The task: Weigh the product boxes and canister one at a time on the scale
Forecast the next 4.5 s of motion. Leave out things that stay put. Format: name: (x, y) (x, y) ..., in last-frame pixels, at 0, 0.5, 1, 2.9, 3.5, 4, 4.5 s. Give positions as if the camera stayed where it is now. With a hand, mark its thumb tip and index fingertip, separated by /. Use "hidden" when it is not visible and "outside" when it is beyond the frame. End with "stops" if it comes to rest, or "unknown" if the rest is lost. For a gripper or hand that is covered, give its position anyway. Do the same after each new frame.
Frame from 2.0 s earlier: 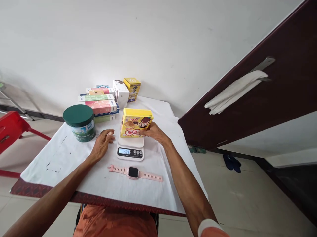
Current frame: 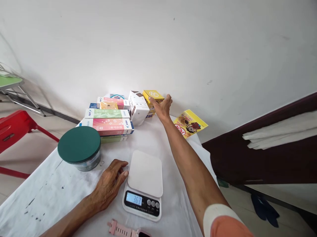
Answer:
yellow WATER box: (153, 101) (163, 100) (166, 160) (177, 162) (190, 139) (194, 146) (194, 146)
right hand: (148, 99)/(164, 93) (162, 93)/(176, 89) (175, 156)/(191, 132) (168, 173)/(185, 155) (177, 142)/(202, 142) (122, 158)/(139, 132) (55, 162)/(96, 125)

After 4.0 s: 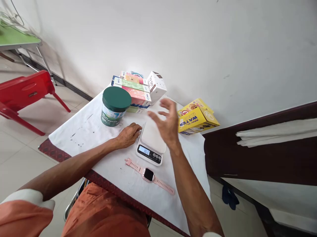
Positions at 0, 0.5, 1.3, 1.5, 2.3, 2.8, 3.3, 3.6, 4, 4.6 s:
green canister: (115, 106) (117, 105) (171, 127) (172, 127) (170, 126) (172, 127) (183, 103) (180, 103) (178, 107) (186, 104)
right hand: (149, 114)/(163, 99) (107, 102)/(134, 84) (166, 127)/(194, 111) (178, 130)/(199, 115) (176, 150)/(172, 152) (171, 131)/(199, 115) (181, 101)/(204, 90) (177, 101)/(192, 93) (170, 95)/(179, 90) (160, 87)/(169, 85)

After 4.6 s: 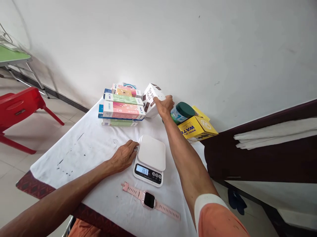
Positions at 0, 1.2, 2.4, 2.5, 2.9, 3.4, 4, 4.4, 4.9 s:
white Super Meal box: (153, 99) (169, 152) (181, 153) (186, 153) (198, 151) (196, 146) stops
pink toothpaste box: (124, 111) (124, 111) (124, 111) (124, 111) (124, 111) (124, 111) (118, 110) (118, 110) (136, 115)
left hand: (135, 151)/(140, 148) (132, 149)/(136, 146) (132, 149)/(136, 142) (132, 149)/(136, 142) (133, 149)/(136, 143) stops
right hand: (154, 98)/(163, 96) (196, 166)/(190, 137) (188, 170)/(197, 150) (192, 171)/(201, 151) (203, 161)/(209, 152) (191, 147)/(218, 131) (121, 118)/(122, 105) (125, 118)/(126, 109) (139, 127)/(144, 118)

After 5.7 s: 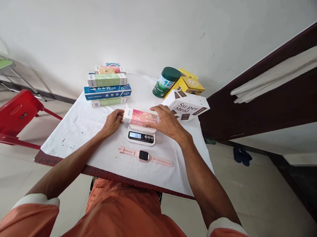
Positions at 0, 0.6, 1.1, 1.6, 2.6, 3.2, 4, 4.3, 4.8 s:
pink toothpaste box: (141, 117) (139, 117) (174, 120) (174, 123) (180, 127) stops
light green toothpaste box: (107, 80) (107, 80) (107, 80) (107, 80) (107, 80) (109, 83) (109, 82) (126, 73) (142, 113)
right hand: (144, 122)/(148, 112) (142, 125)/(140, 113) (173, 127)/(174, 116) (175, 126)/(172, 121) (113, 104)/(111, 91) (113, 93)/(119, 82) (115, 86)/(115, 84) (132, 80)/(134, 76) (147, 117)/(147, 115)

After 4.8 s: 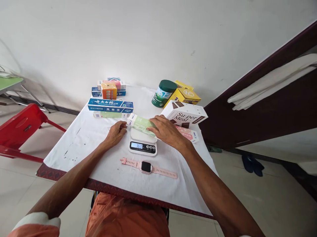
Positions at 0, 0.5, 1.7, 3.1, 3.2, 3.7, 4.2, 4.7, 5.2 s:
light green toothpaste box: (143, 124) (148, 128) (178, 124) (182, 128) stops
blue toothpaste box: (110, 105) (110, 105) (110, 105) (143, 125) (142, 127) (147, 130) (143, 126) (178, 113) (187, 119)
right hand: (148, 127)/(148, 125) (165, 121)/(164, 117) (184, 130)/(183, 122) (147, 132)/(149, 124) (147, 134)/(148, 126) (168, 119)/(171, 108) (140, 134)/(142, 122) (172, 121)/(174, 106) (185, 124)/(186, 110)

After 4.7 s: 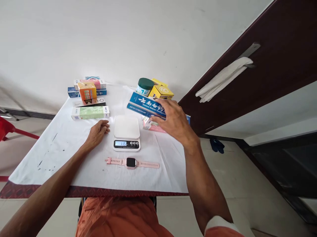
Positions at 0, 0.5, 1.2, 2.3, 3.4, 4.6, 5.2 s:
blue toothpaste box: (154, 109) (163, 113) (166, 116) stops
light green toothpaste box: (91, 113) (91, 113) (85, 115) (124, 127) (134, 127) (157, 139) (157, 139)
right hand: (150, 117)/(150, 103) (162, 118)/(162, 106) (92, 120)/(88, 109) (125, 133)/(126, 123) (136, 133)/(137, 123) (96, 114)/(93, 108) (94, 112)/(92, 105)

